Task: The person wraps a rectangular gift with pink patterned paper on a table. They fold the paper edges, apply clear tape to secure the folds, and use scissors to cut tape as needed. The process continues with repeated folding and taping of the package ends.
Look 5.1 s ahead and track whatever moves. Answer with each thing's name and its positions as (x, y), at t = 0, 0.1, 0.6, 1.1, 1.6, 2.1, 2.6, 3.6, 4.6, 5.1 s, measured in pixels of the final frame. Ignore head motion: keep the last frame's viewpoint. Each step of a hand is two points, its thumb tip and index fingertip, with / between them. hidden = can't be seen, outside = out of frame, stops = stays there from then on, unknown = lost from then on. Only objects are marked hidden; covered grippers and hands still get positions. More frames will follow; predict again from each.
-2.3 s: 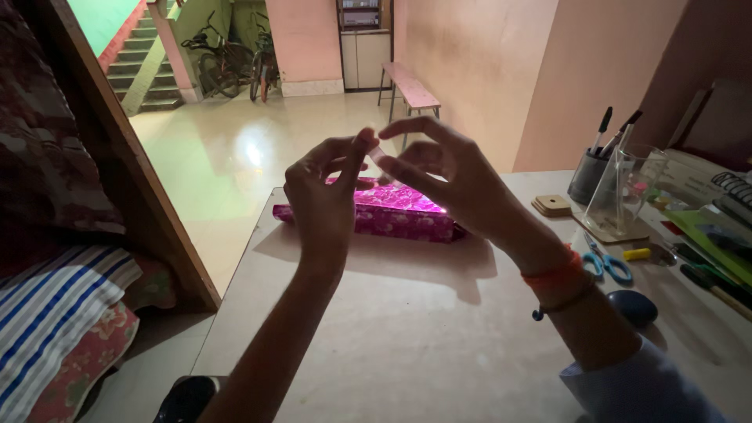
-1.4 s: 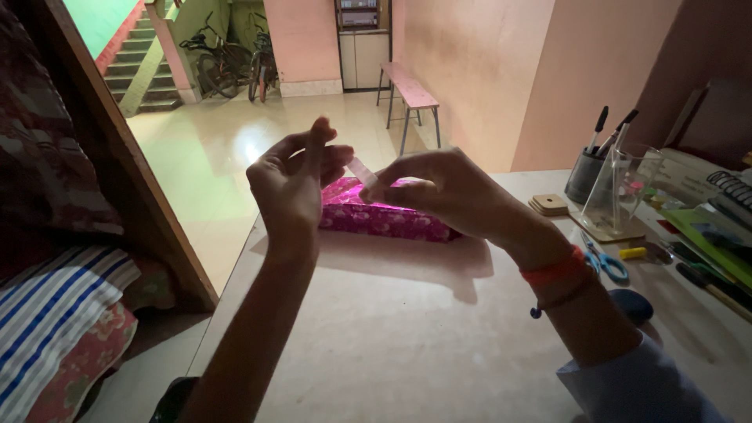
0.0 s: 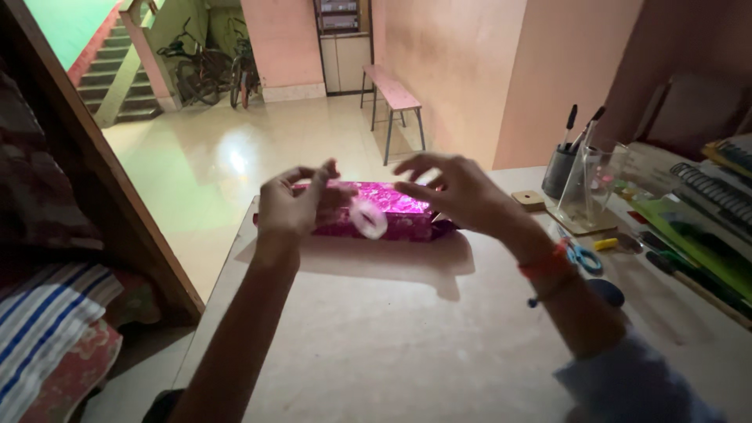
clear tape roll: (368, 219) (362, 245) (365, 242) (348, 232) (335, 240) (342, 243) (346, 245) stops
blue-handled scissors: (576, 250) (572, 250) (564, 249) (519, 207) (387, 208) (377, 214) stops
left hand: (330, 162)/(337, 173) (343, 181)/(345, 192) (352, 182)/(354, 195) (340, 175)/(344, 188) (339, 182)/(338, 193) (341, 184)/(347, 192) (345, 184)/(350, 194) (344, 184)/(347, 197) (351, 187)/(355, 199) (349, 186)/(355, 198)
right hand: (404, 190)/(402, 173) (448, 198)/(447, 190) (560, 256)/(570, 244) (527, 230)/(530, 215) (421, 218)/(402, 197) (409, 225)/(391, 203) (405, 227)/(385, 204) (406, 231)/(385, 208) stops

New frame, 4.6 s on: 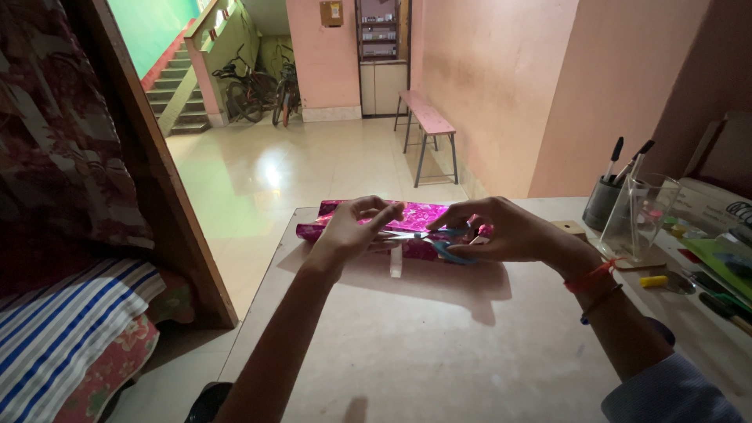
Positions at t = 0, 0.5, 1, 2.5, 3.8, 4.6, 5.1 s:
clear tape roll: (395, 262) (395, 261) (390, 263) (407, 271) (403, 275) (411, 283) (417, 281)
blue-handled scissors: (427, 237) (426, 237) (428, 238) (439, 310) stops
small cut piece of clear tape: hidden hidden hidden (411, 205) (422, 212) (421, 215) (424, 224)
left hand: (399, 205)/(401, 217) (398, 205)/(401, 217) (393, 204)/(394, 214) (412, 203)/(416, 212) (418, 209)/(413, 219) (408, 209)/(422, 228) (413, 224)/(424, 227)
right hand: (450, 254)/(430, 228) (449, 252)/(433, 231) (451, 246)/(434, 231) (425, 226)/(415, 197) (431, 226)/(427, 217) (456, 230)/(431, 214) (450, 242)/(421, 221)

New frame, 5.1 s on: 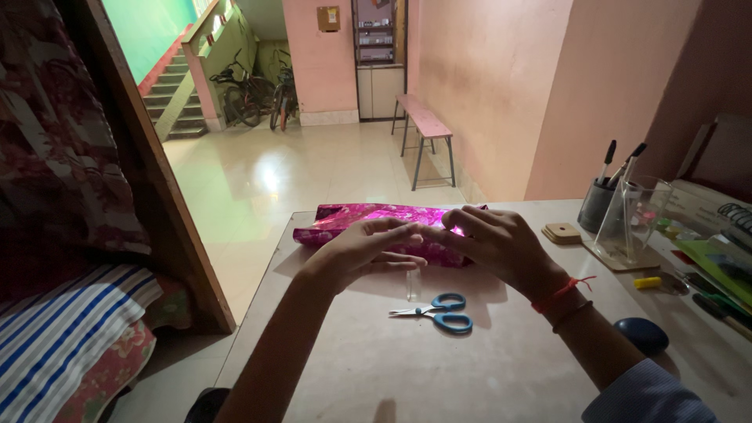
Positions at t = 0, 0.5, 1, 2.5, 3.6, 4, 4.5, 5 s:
clear tape roll: (414, 284) (409, 286) (403, 275) (407, 279) (276, 245) (272, 246) (275, 250) (276, 254)
small cut piece of clear tape: (419, 228) (416, 241) hidden (416, 225) (318, 316) (303, 320) stops
left hand: (409, 228)/(420, 231) (408, 232)/(418, 239) (401, 218)/(407, 224) (405, 228)/(409, 225) (276, 191)/(276, 189) (270, 193)/(268, 192) (273, 196)/(272, 195) (276, 201)/(275, 200)
right hand: (446, 245)/(417, 224) (440, 249)/(423, 212) (442, 217)/(443, 208) (431, 224)/(416, 229) (320, 313)/(328, 318) (305, 320)/(311, 312) stops

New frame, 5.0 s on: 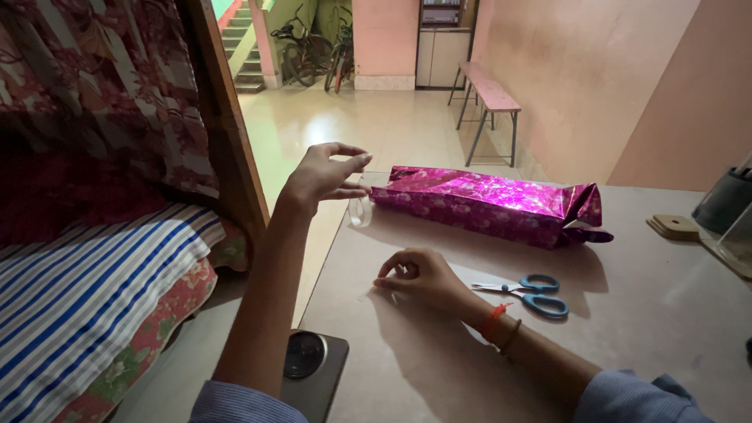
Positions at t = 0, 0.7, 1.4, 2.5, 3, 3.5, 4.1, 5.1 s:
clear tape roll: (358, 213) (349, 220) hidden (367, 247) (398, 250) (398, 248) (373, 255) (363, 262)
left hand: (367, 156)/(361, 157) (357, 167)/(353, 169) (400, 186)/(403, 192) (377, 200)/(379, 197) (392, 211)/(398, 208) (376, 236)/(378, 230) (344, 250)/(324, 249) (348, 261)/(327, 261)
right hand: (380, 284)/(385, 280) (377, 287)/(387, 276) (390, 253)/(403, 218) (400, 253)/(409, 219) (390, 266)/(427, 194) (389, 266)/(407, 200) (373, 271)/(364, 202) (363, 281)/(351, 226)

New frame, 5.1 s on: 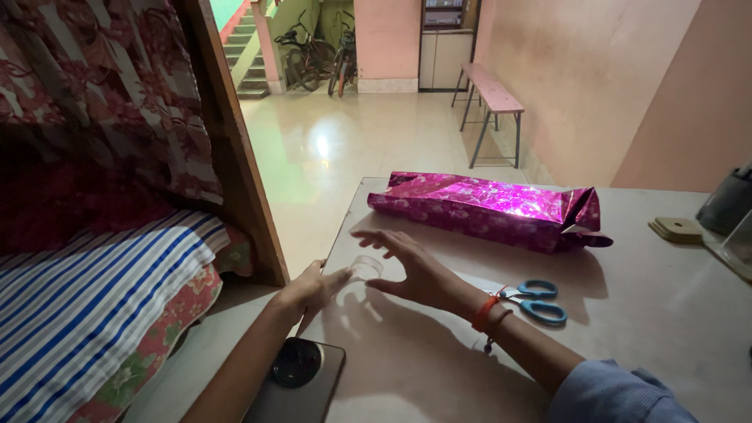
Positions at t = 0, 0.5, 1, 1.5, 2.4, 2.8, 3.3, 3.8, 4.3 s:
left hand: (352, 268)/(332, 267) (341, 267)/(325, 258) (345, 271)/(343, 264) (366, 304)/(356, 269) (359, 306)/(359, 296) (356, 311)/(362, 306) (361, 302)/(362, 292) (498, 246)/(499, 225) (539, 261)/(543, 215)
right hand: (366, 288)/(354, 233) (384, 289)/(374, 285) (387, 300)/(371, 294) (387, 300)/(375, 294) (387, 299)/(375, 294) (388, 302)/(377, 299) (393, 274)/(386, 263) (621, 170)/(617, 153) (599, 223)/(587, 210)

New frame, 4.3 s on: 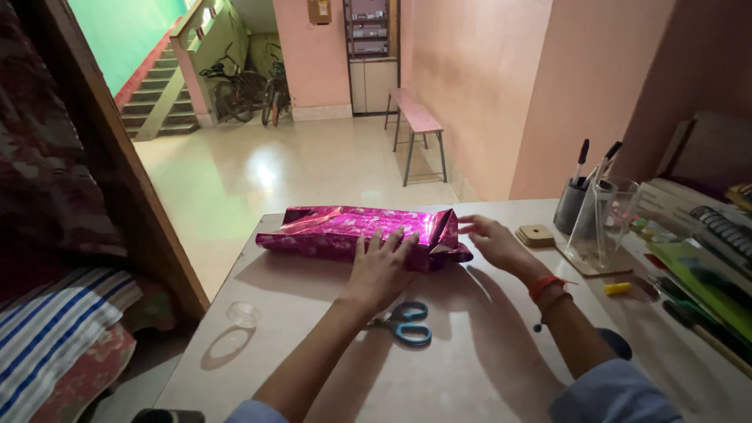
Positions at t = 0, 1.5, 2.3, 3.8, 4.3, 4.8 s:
left hand: (414, 277)/(414, 233) (433, 260)/(411, 225) (433, 261)/(412, 222) (441, 275)/(419, 222) (426, 276)/(419, 224) (440, 272)/(416, 227)
right hand: (470, 234)/(462, 223) (463, 272)/(470, 239) (462, 257)/(464, 247) (466, 253)/(470, 246) (454, 257)/(466, 236) (455, 265)/(446, 252)

